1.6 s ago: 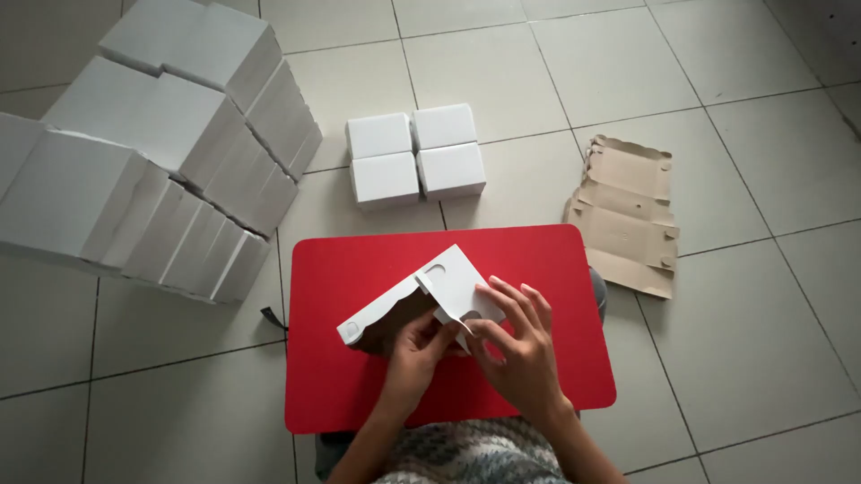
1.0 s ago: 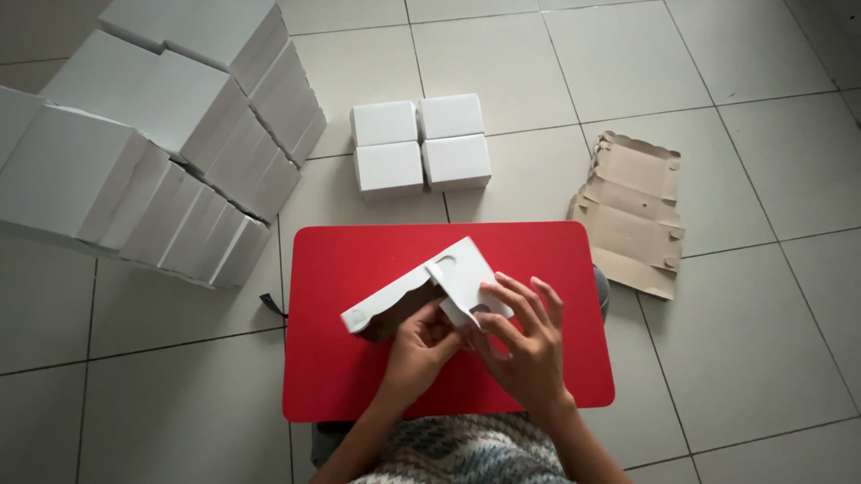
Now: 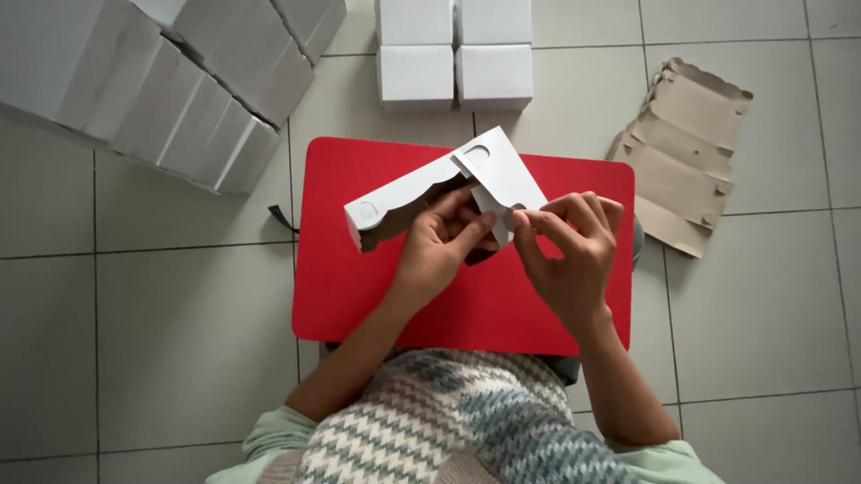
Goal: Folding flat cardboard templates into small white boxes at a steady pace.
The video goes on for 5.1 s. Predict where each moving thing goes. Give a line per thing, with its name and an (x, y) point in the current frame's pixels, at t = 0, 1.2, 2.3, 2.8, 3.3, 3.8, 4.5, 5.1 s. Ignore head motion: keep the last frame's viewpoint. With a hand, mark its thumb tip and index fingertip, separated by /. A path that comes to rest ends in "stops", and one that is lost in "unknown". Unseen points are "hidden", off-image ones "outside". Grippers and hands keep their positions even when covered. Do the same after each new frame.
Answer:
white cardboard box with scalloped lid: (451, 192) (450, 193) (502, 263) (514, 280) (515, 292) (523, 296) (498, 218) (426, 227)
left hand: (491, 220)/(483, 186) (495, 215)/(490, 185) (323, 223)/(344, 187) (444, 255)/(486, 263) (469, 253)/(459, 199) (483, 266)/(470, 200) (481, 213)/(456, 153) (479, 275)/(457, 180)
right hand: (519, 209)/(519, 224) (508, 217)/(505, 217) (580, 225)/(576, 222) (520, 238)/(540, 219) (498, 252)/(520, 218) (496, 259)/(513, 223) (485, 291)/(477, 244) (495, 246)/(518, 204)

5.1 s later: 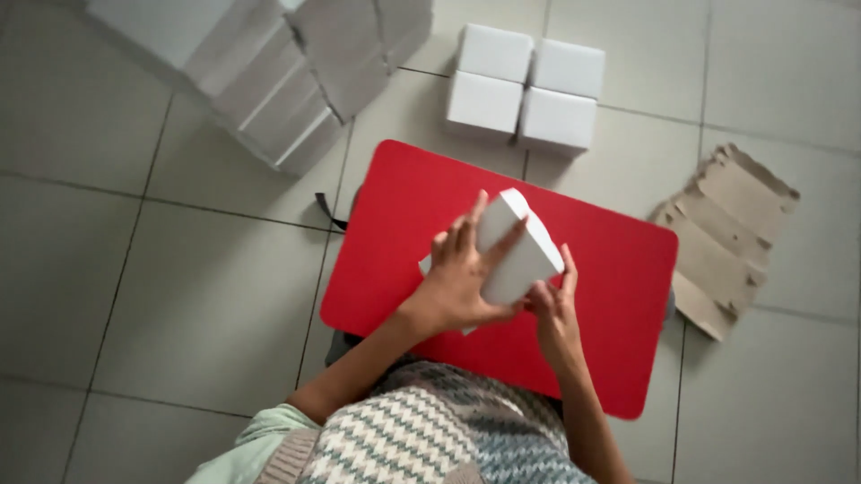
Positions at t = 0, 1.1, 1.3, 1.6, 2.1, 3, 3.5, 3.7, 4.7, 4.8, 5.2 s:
white cardboard box with scalloped lid: (500, 255) outside outside outside outside stops
foldable white and brown cardboard box template: (727, 239) (727, 239) (727, 239) (727, 239) (727, 239) (693, 257) (765, 294) outside (539, 242) (535, 243) (544, 244)
left hand: (525, 311)/(527, 217) (193, 84)/(177, 34) (194, 77)/(182, 31) (193, 69)/(181, 26) (249, 74)/(184, 10) (697, 257)/(712, 259) (647, 304)/(669, 286) (702, 281)/(699, 277) (532, 313)/(560, 278) (514, 300)/(539, 267) (500, 301)/(525, 271)
right hand: (541, 287)/(568, 251) outside outside outside (454, 49)/(479, 28) (689, 290)/(685, 285) outside outside (544, 310)/(569, 274) (560, 312)/(589, 278) (558, 319)/(600, 285)

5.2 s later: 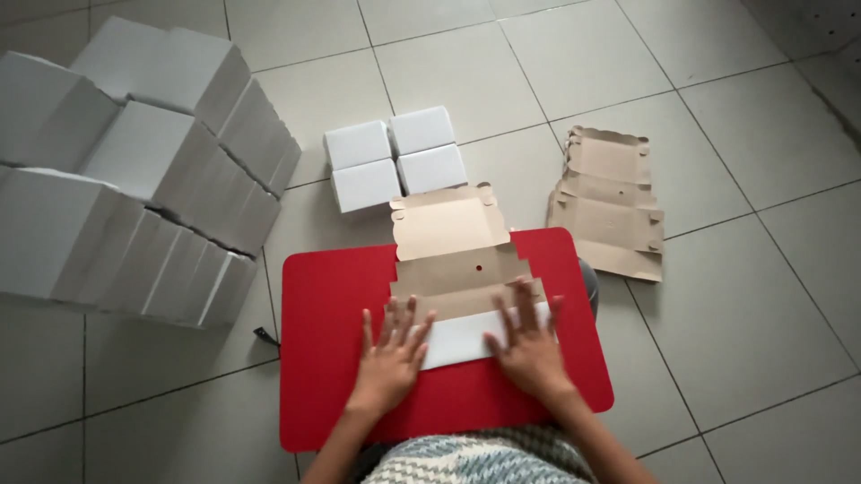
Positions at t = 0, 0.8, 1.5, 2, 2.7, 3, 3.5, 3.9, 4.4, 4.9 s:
foldable white and brown cardboard box template: (464, 276) (447, 349) (429, 325) (435, 331) (433, 330) (439, 332) (438, 333) (437, 332) (443, 331) (446, 334)
left hand: (426, 347)/(431, 311) (363, 421)/(390, 401) (398, 340)/(377, 302) (424, 337)/(407, 300) (414, 319)/(397, 278) (416, 314)/(403, 278) (429, 315)/(416, 279) (413, 313)/(399, 276) (409, 304)/(399, 273) (444, 286)/(454, 281)
right hand: (483, 337)/(497, 291) (531, 417)/(521, 383) (479, 324)/(481, 288) (414, 279)/(421, 251) (451, 303)/(454, 271) (471, 300)/(477, 267) (442, 312)/(443, 280) (462, 305)/(461, 274) (482, 305)/(480, 274) (505, 307)/(505, 299)

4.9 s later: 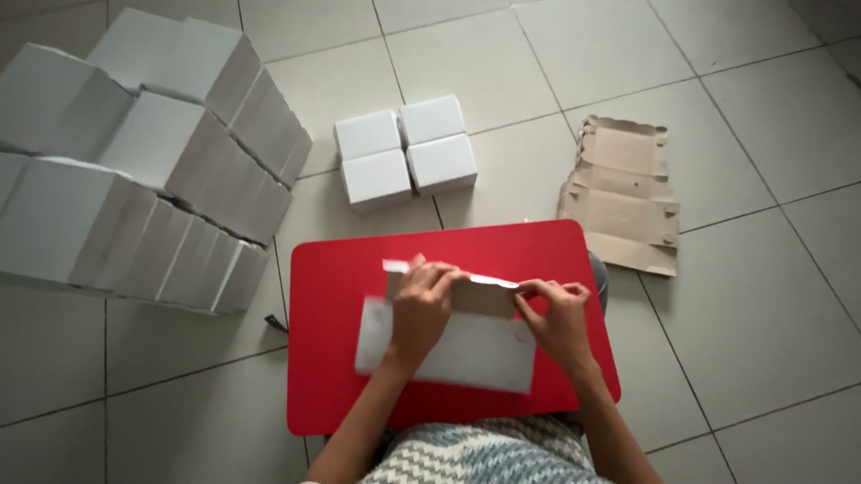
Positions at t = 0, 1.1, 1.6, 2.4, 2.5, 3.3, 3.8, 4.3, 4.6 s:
foldable white and brown cardboard box template: (451, 327) (435, 294) (424, 282) (419, 277) (441, 287) (427, 320) (412, 327) (412, 325) (433, 301)
left hand: (453, 278)/(463, 274) (464, 324)/(462, 320) (470, 322)/(471, 311) (456, 330)/(456, 323) (447, 333)/(451, 336) (479, 371)/(475, 341) (465, 371)/(457, 347) (478, 380)/(476, 349) (476, 392)/(482, 389)
right hand: (514, 300)/(514, 292) (487, 326)/(489, 331) (480, 321)/(484, 327) (471, 337)/(488, 321) (501, 306)/(519, 285) (474, 369)/(480, 360) (467, 348)/(474, 349) (468, 347)/(456, 338) (475, 378)/(470, 383)

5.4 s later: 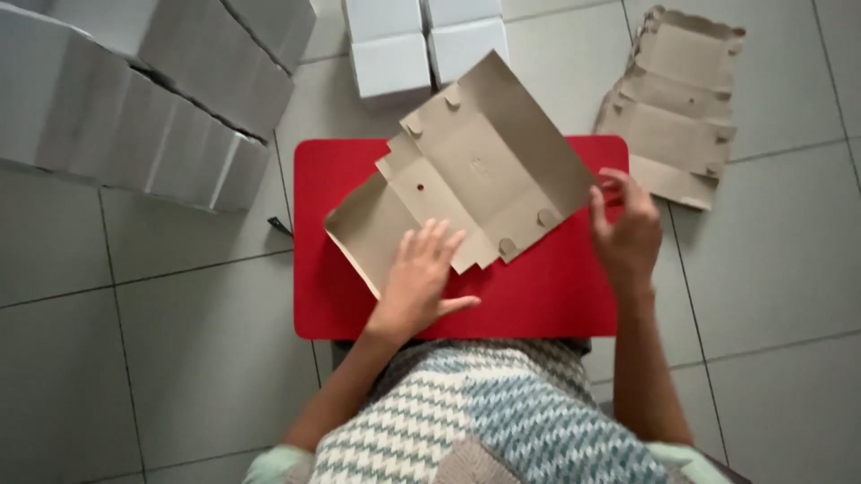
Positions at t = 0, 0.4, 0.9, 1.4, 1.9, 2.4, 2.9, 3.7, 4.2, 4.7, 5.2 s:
foldable white and brown cardboard box template: (457, 181) (454, 177) (449, 179) (412, 200) (387, 194) (403, 199) (396, 217) (408, 206) (386, 243) (383, 229) (376, 245)
left hand: (476, 306)/(463, 235) (463, 249)/(465, 240) (465, 239)/(464, 231) (441, 218)/(449, 207) (417, 260)/(419, 262) (438, 268)/(443, 270) (462, 281)/(465, 263) (478, 277)/(464, 238) (454, 275)/(440, 244) (439, 269)/(435, 252) (442, 277)/(440, 288)
right hand: (595, 193)/(603, 171) (570, 186)/(598, 173) (579, 145)/(575, 153) (463, 276)/(478, 285) (492, 260)/(517, 263) (464, 270)/(466, 270) (468, 264)/(465, 270) (481, 270)/(482, 259) (476, 272)/(476, 267) (468, 267)/(468, 269) (457, 268)/(461, 273)

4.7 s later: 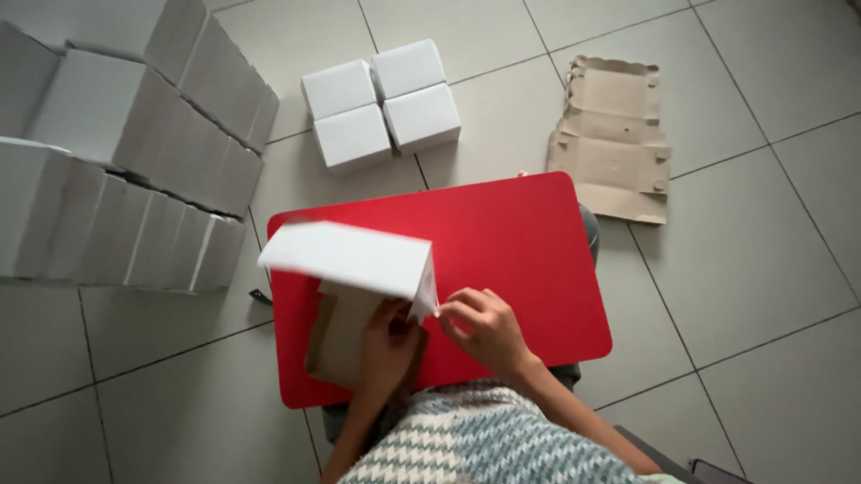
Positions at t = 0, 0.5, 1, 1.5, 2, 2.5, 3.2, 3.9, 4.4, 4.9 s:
foldable white and brown cardboard box template: (357, 289) (350, 305) (350, 301) (356, 293) (366, 285) (417, 306) (415, 306) (401, 307) (400, 307) (353, 263)
left hand: (417, 319)/(410, 303) (419, 327)/(420, 338) (421, 335)/(423, 312) (423, 326)/(425, 306) (423, 330)/(427, 304) (442, 361)/(460, 305) (364, 263)/(433, 267) (427, 279)/(441, 266) (427, 290)/(444, 273) (416, 294)/(418, 268)
right hand: (442, 314)/(441, 315) (429, 317)/(434, 321) (430, 338)/(426, 332) (425, 337)/(435, 341) (473, 307)/(453, 276) (477, 339)/(480, 268) (482, 298)/(466, 269) (438, 355)/(419, 286) (419, 291)/(423, 278) (438, 290)/(430, 287)

